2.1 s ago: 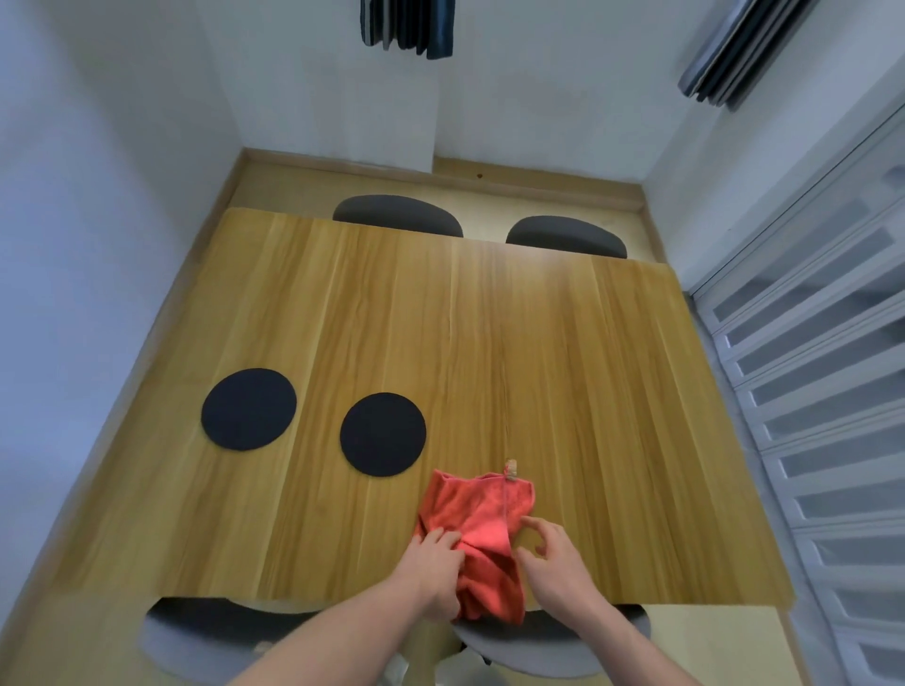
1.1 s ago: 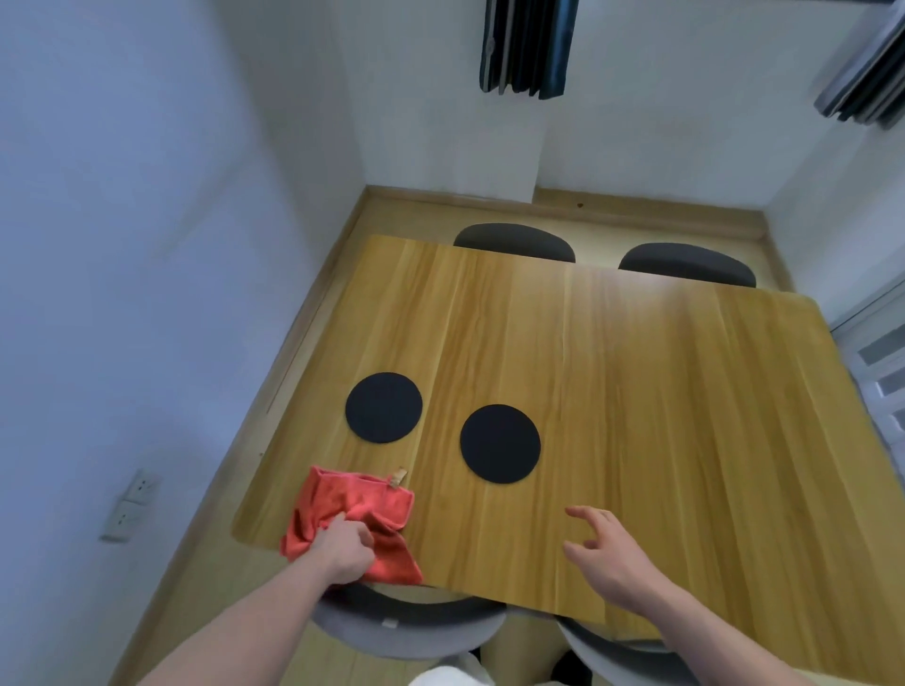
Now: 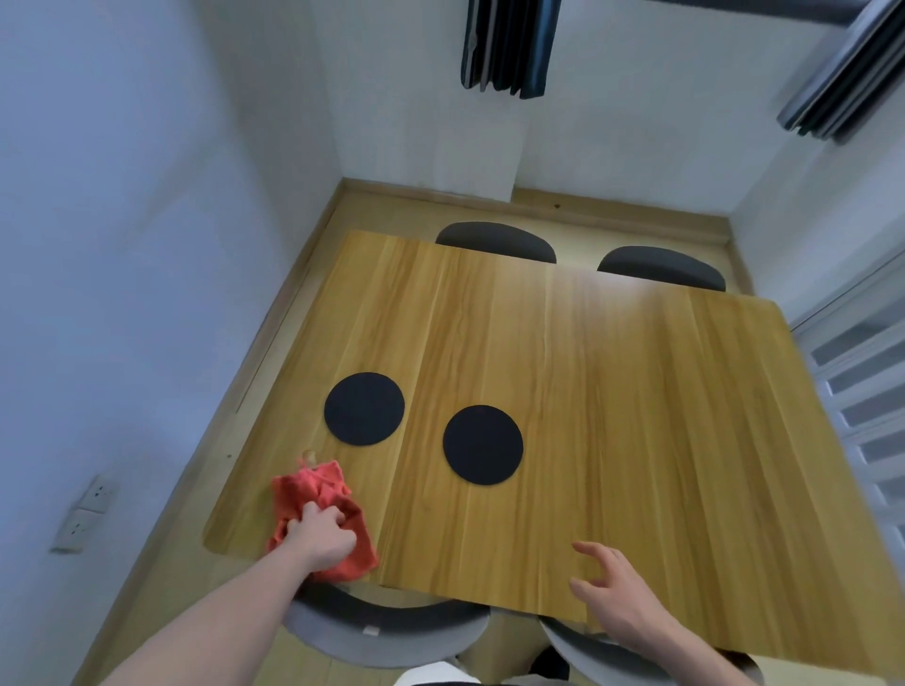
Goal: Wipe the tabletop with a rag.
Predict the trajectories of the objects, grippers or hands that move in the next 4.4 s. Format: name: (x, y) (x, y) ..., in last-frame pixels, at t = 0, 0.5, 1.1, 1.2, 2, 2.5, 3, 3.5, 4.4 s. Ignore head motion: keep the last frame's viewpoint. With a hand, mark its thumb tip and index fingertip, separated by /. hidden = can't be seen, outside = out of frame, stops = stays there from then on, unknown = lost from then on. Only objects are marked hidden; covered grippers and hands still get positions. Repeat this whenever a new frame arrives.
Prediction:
red rag: (321, 515) (491, 547) (496, 547) (516, 549) (645, 565) (802, 588) (814, 587) (829, 596) (717, 542)
left hand: (339, 537)/(338, 519) (502, 574)/(515, 551) (407, 577)/(417, 561) (416, 582)/(426, 565) (552, 600)/(552, 580) (593, 600)/(593, 582) (600, 602)/(597, 584) (608, 599)/(604, 581) (589, 622)/(583, 605)
right hand: (568, 575)/(572, 539) (564, 587)/(569, 550) (507, 612)/(510, 547) (527, 615)/(528, 552) (650, 625)/(648, 565) (793, 613)/(807, 586) (776, 620)/(782, 562) (802, 626)/(813, 578) (667, 559)/(670, 523)

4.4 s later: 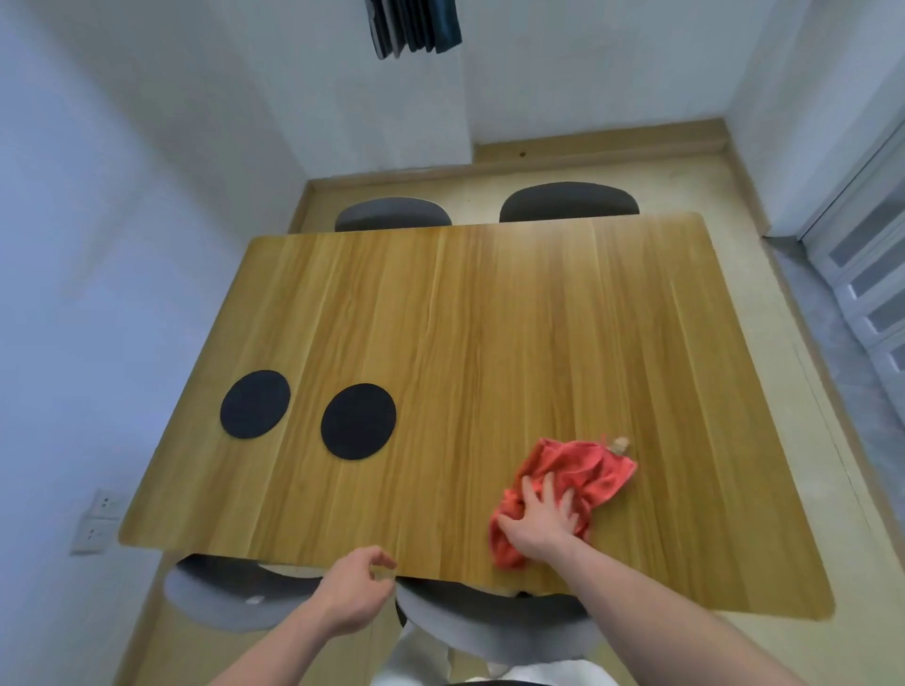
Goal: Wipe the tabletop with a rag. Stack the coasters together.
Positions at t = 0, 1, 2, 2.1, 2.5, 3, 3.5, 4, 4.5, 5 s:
red rag: (564, 489) (528, 507) (291, 507) (296, 508) (226, 502) (269, 511) (377, 433) (372, 370) (304, 372) (317, 324)
left hand: (387, 580)/(397, 564) (467, 541)/(484, 516) (256, 547)/(274, 523) (263, 551)/(281, 520) (188, 512)/(198, 506) (209, 546)/(223, 547) (301, 442)/(334, 424) (319, 370)/(331, 368) (255, 359)/(271, 355) (302, 391)/(319, 376)
right hand: (501, 512)/(525, 475) (569, 504)/(589, 465) (349, 483)/(370, 442) (342, 486)/(365, 444) (351, 507)/(379, 463) (338, 530)/(364, 480) (398, 498)/(427, 451) (464, 461)/(485, 416) (409, 450)/(429, 407) (394, 451)/(421, 409)

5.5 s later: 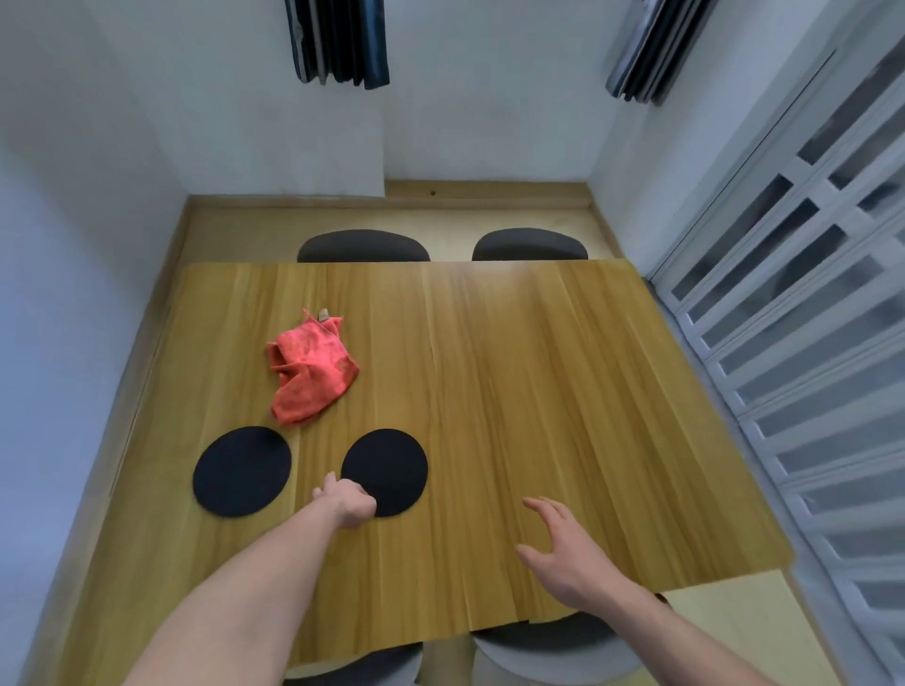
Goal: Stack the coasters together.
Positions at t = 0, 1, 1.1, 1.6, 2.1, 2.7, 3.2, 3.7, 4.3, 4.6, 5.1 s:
round black coaster: (385, 471) (395, 479) (398, 479) (514, 446) (531, 429) (505, 441) stops
round black coaster: (242, 471) (242, 471) (242, 471) (242, 471) (242, 471) (242, 471) (242, 471) (244, 469) (252, 468) (271, 450) (444, 512)
left hand: (361, 502)/(362, 499) (384, 517)/(369, 506) (387, 513)/(377, 501) (472, 467)/(483, 455) (394, 507)/(399, 490) (263, 532)/(252, 517) (261, 502)/(248, 491) (240, 499)/(227, 497) (246, 499)/(234, 495) (279, 484)/(285, 477) (407, 513)/(429, 507)
right hand: (519, 541)/(524, 493) (515, 560)/(516, 511) (519, 553)/(520, 505) (534, 481)/(552, 449) (555, 428)/(550, 421) (491, 503)/(502, 477) (435, 500)/(441, 467) (455, 519)/(461, 489) (462, 537)/(470, 506) (464, 540)/(470, 508) (467, 528)/(475, 518)

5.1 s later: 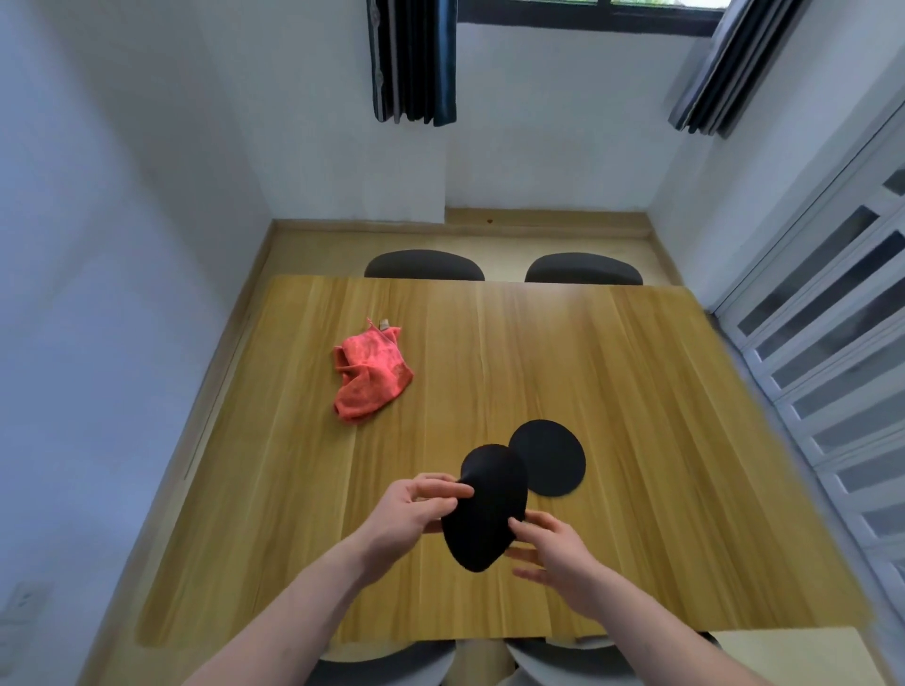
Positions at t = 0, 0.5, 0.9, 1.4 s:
round black coaster: (485, 506) (544, 487) (556, 446) (564, 449)
left hand: (451, 498)/(472, 495) (517, 490)/(511, 472) (540, 460)/(521, 444) (537, 510)/(531, 487)
right hand: (506, 524)/(514, 519) (575, 487)/(571, 481) (586, 451)/(585, 433) (590, 489)/(587, 459)

